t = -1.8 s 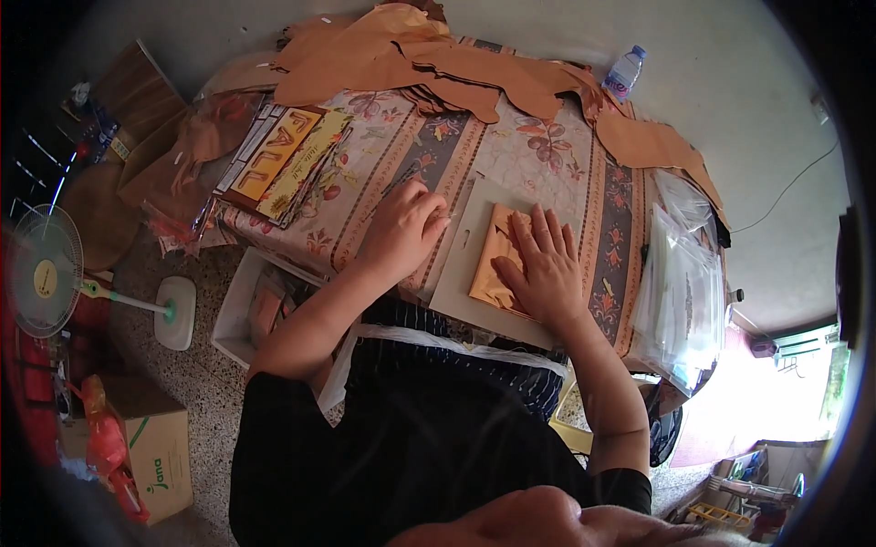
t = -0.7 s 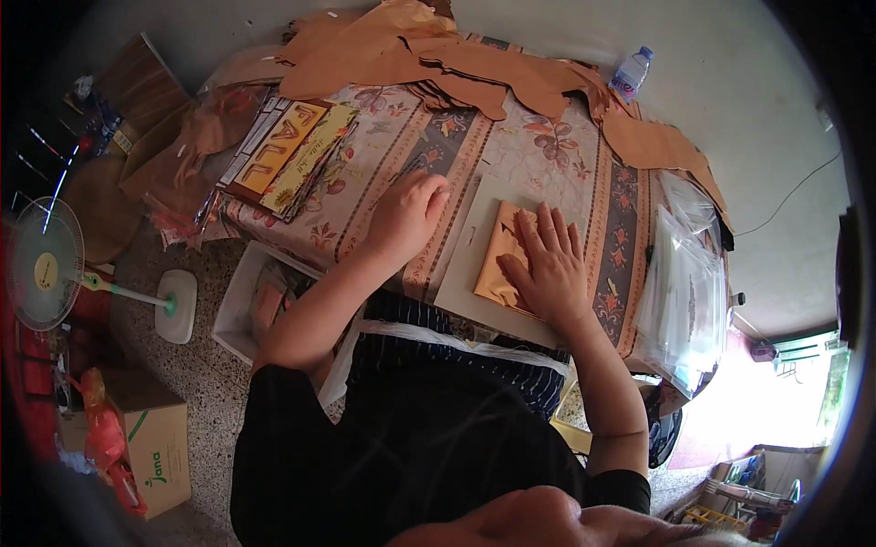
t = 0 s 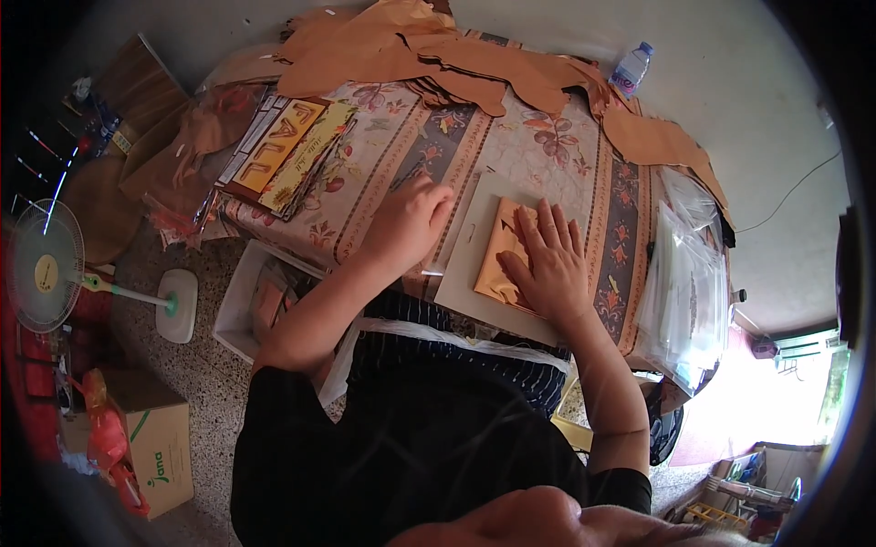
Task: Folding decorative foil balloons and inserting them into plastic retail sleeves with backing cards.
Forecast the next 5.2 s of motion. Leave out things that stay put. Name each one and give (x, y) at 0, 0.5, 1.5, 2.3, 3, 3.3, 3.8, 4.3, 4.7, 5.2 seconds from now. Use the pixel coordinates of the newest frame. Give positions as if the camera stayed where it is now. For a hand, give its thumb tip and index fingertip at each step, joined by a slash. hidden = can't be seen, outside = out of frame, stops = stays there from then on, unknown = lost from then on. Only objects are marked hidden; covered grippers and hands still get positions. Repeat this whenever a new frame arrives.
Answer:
folded gold foil balloon: (517, 253) (517, 253) (517, 253) (517, 253) (517, 253) (517, 253) (517, 253) (516, 253) (537, 242) hidden
grey backing card: (506, 254) (506, 254) (506, 254) (506, 254) (506, 254) (506, 254) (506, 254) (506, 255) (527, 243) hidden
clear plastic sleeve with warning text: (415, 215) (414, 219) (408, 222) (407, 225) (412, 228) (410, 225) (410, 224) (415, 230) (437, 219) (467, 199)
left hand: (448, 202)/(446, 195) (448, 249)/(447, 235) (444, 249)/(438, 231) (438, 263)/(438, 257) (449, 270)/(453, 263) (435, 272)/(438, 259) (437, 280)/(441, 262) (471, 267)/(469, 252) (500, 240)/(505, 202) (508, 209)/(524, 192)

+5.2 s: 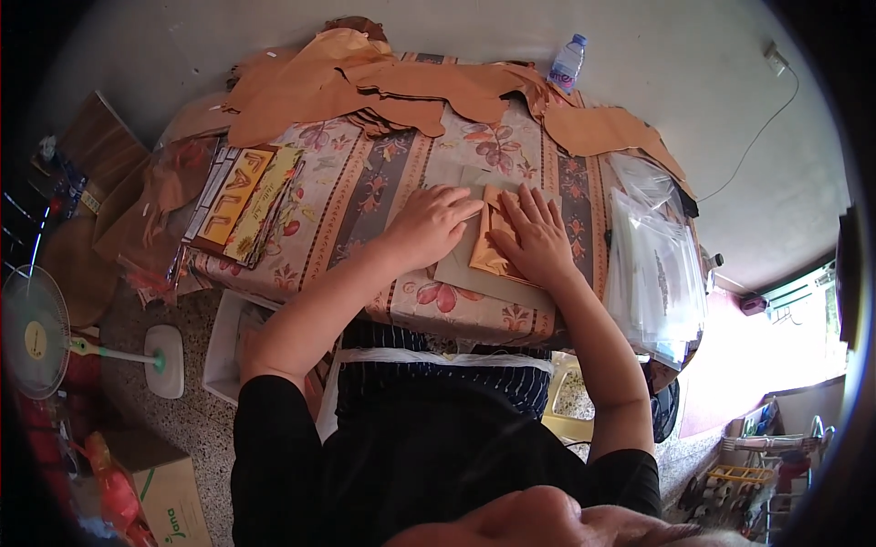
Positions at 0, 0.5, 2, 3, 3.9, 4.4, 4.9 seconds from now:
folded gold foil balloon: hidden hidden (495, 232) (503, 237) (444, 229) (462, 223) (462, 223)
grey backing card: hidden hidden (492, 232) (497, 237) (442, 229) (461, 219) (461, 219)
clear plastic sleeve with warning text: (420, 222) (425, 222) (449, 225) (471, 231) (434, 228) (462, 222) (460, 226)
left hand: (461, 225)/(474, 205) (456, 221)/(476, 214) (478, 268)/(483, 198) (486, 267)/(487, 198) (476, 276)/(464, 226) (436, 278)/(453, 251) (465, 323)/(478, 292)

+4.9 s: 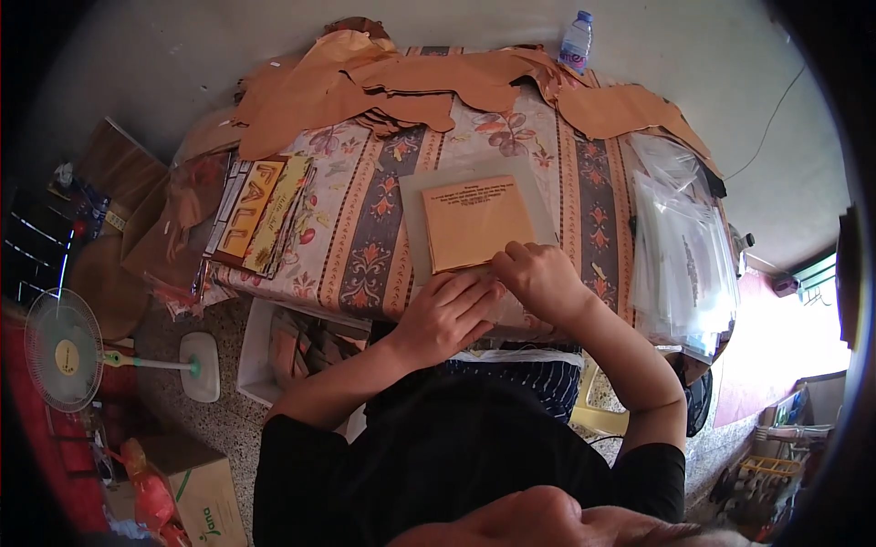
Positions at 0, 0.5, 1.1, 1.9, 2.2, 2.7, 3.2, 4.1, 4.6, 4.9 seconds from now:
left hand: (486, 321)/(498, 289) (487, 323)/(495, 293) (523, 247)/(522, 226) (519, 245)/(516, 239) (517, 236)/(509, 234) (518, 232)/(510, 232) (515, 242)/(510, 238) (467, 238)/(467, 207) stops
right hand: (509, 279)/(510, 270) (507, 281)/(508, 270) (643, 246)/(641, 236) (675, 187)/(680, 190) (606, 262)/(621, 269) (549, 261)/(566, 264) (550, 258)/(563, 254) (495, 280)/(491, 266) (477, 283)/(480, 276) (468, 292)/(477, 281)

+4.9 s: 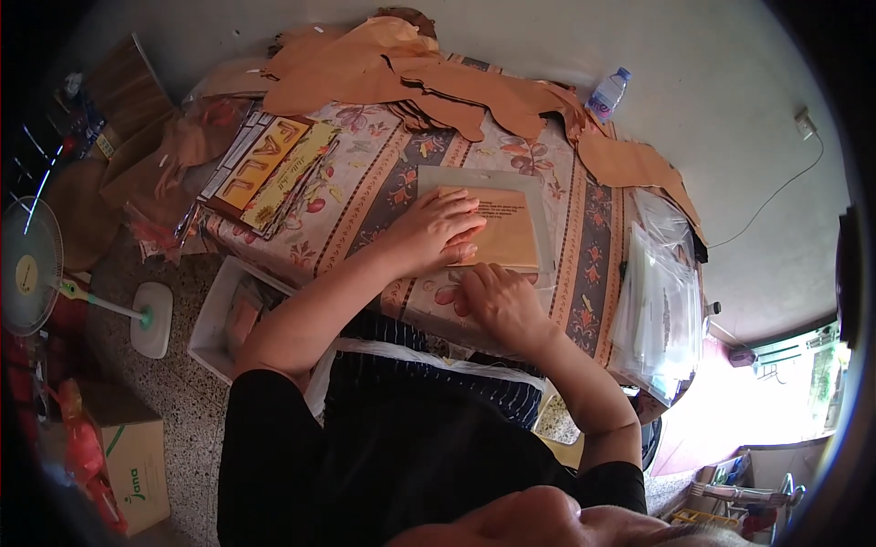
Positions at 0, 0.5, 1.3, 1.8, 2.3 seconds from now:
folded gold foil balloon: (486, 227) (486, 229) (479, 249) (475, 256) (470, 258)
grey backing card: (483, 223) (483, 224) (479, 244) (475, 251) (469, 251)
clear plastic sleeve with warning text: (483, 223) (483, 224) (479, 244) (475, 251) (469, 251)
left hand: (469, 250)/(479, 220) (470, 252)/(479, 223) (446, 323)/(450, 306) (441, 313)/(445, 306) (434, 289)/(431, 283)
right hand: (463, 299)/(474, 290) (536, 307)/(533, 298) (561, 340)/(569, 332) (545, 319)/(546, 312) (536, 288)/(540, 289)

